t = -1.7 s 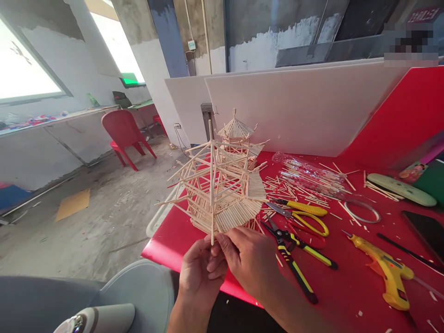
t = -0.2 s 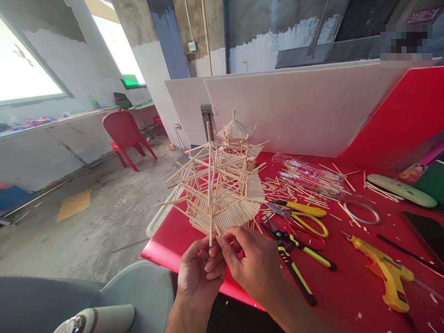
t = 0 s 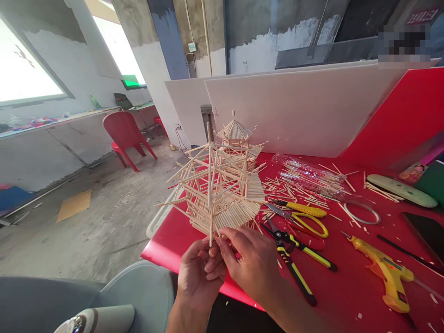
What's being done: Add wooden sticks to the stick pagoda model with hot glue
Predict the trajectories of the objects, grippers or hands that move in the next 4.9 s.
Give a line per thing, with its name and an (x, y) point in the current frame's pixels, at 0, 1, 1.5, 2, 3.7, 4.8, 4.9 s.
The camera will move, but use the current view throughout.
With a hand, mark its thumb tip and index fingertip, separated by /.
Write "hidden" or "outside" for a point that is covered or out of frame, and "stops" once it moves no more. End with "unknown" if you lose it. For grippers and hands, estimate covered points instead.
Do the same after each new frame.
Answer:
yellow hot glue gun: (385, 269) (385, 269) (385, 269) (385, 269) (346, 256) (378, 258) (369, 244)
short wooden stick: (216, 227) (217, 227) (216, 226) (211, 232) (282, 259) (225, 260) (220, 260)
left hand: (211, 242)/(211, 248) (198, 232)/(198, 234) (201, 236)/(204, 244) (217, 244)/(213, 263) (280, 273)/(280, 285) unknown
right hand: (222, 238)/(221, 234) (223, 236)/(222, 239) (223, 237)/(221, 236) (221, 238)/(218, 238) (311, 276)/(308, 274) (330, 262)/(314, 258) (332, 249)/(327, 251)

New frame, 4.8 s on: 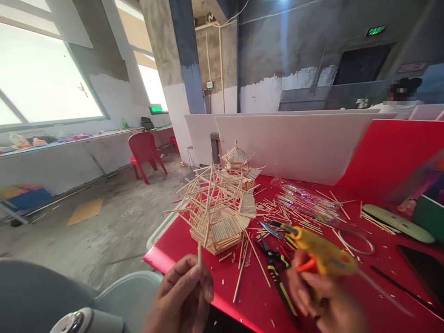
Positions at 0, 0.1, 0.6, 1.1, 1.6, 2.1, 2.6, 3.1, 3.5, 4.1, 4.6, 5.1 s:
yellow hot glue gun: (321, 256) (321, 249) (263, 234) (242, 221) (240, 220) (237, 222) stops
short wooden stick: (215, 255) (211, 254) (207, 238) stops
right hand: (297, 266)/(289, 266) (302, 258)/(303, 262) (262, 251)/(263, 252) (244, 241)/(243, 237) (242, 236)/(240, 233) (242, 236)/(239, 236) (232, 234)/(241, 226) (240, 234)/(241, 224) (242, 234)/(240, 223) (244, 234)/(240, 221) stops

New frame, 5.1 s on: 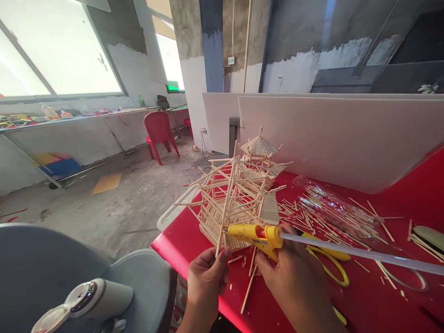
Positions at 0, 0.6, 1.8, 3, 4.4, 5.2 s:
yellow hot glue gun: (259, 236) (257, 236) (262, 238) (259, 237) (263, 246) (264, 246)
right hand: (264, 245)/(260, 226) (265, 245)/(260, 231) (268, 248)/(266, 238) (266, 247)/(263, 231) (273, 256)/(268, 236) (274, 257)/(266, 237)

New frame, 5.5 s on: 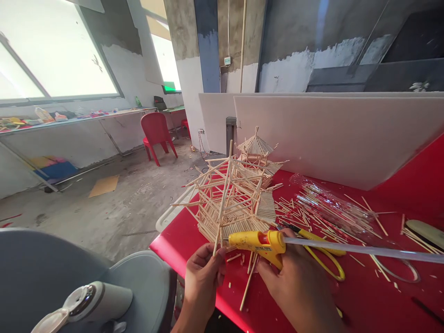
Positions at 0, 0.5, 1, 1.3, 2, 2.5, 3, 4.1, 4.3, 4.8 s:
yellow hot glue gun: (260, 243) (260, 242) (254, 233) stops
right hand: (270, 254)/(263, 234) (270, 253)/(264, 235) (263, 243)/(258, 227) stops

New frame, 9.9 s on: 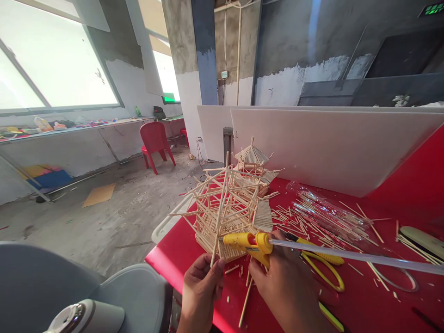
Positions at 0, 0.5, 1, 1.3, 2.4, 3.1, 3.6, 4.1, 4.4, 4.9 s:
yellow hot glue gun: (250, 243) (251, 243) (251, 244) (251, 243) (253, 244) (298, 262) outside outside stops
left hand: (225, 257)/(218, 270) (225, 257)/(219, 269) (224, 258)/(219, 269) (224, 257)/(219, 269) (225, 261)/(220, 269) (251, 286)/(244, 289) (284, 305)/(288, 313) (272, 298)/(276, 305) (249, 285)/(250, 286) (239, 285)/(242, 288)
right hand: (261, 255)/(254, 242) (261, 254)/(254, 240) (261, 255)/(257, 237) (260, 255)/(256, 239) (262, 256)/(259, 241) (298, 279)/(293, 268) outside outside/(381, 325) (283, 277)/(275, 273) (255, 269)/(256, 260)

